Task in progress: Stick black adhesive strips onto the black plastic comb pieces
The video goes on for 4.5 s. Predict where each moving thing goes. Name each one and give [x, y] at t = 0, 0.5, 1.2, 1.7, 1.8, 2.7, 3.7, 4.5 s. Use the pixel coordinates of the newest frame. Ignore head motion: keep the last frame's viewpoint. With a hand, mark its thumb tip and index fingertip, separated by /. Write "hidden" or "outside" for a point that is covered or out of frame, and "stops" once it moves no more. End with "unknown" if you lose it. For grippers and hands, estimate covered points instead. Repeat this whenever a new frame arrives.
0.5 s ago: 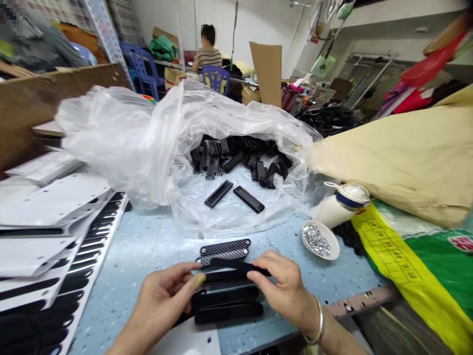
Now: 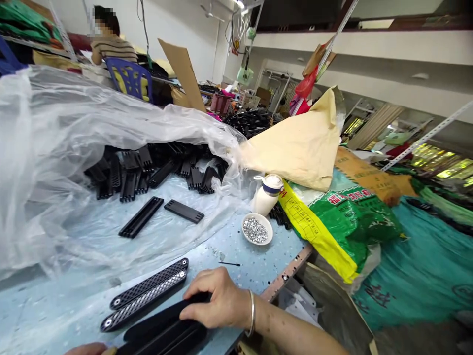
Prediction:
black adhesive strip: [166, 316] [172, 287] [133, 323] [128, 326] [128, 325] [130, 324] [135, 320] [138, 318]
black patterned plastic comb piece: [144, 302] [141, 310] [135, 325] [129, 330] [129, 329] [131, 329] [136, 325] [138, 323]
right hand: [174, 317]/[181, 304] [183, 289]/[183, 284] [172, 302]/[167, 301] [167, 305]/[161, 305] [167, 304]/[162, 305] [166, 304]/[162, 302] [169, 306]/[161, 300] [180, 295]/[173, 290]

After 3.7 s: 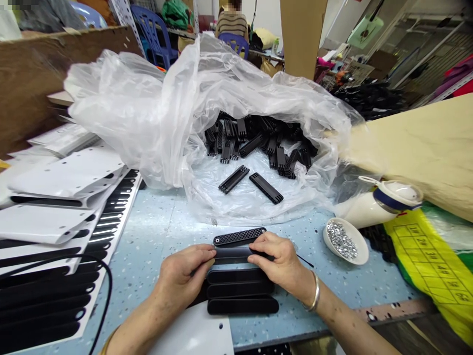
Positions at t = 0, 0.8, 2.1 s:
black adhesive strip: [234, 253] [238, 254] [221, 294]
black patterned plastic comb piece: [234, 257] [238, 258] [222, 299]
white backing sheet with black strips: [196, 333] [196, 333] outside
left hand: [210, 257]/[219, 255] [210, 257]/[219, 255] outside
right hand: [250, 256]/[246, 248] [262, 254]/[257, 247] outside

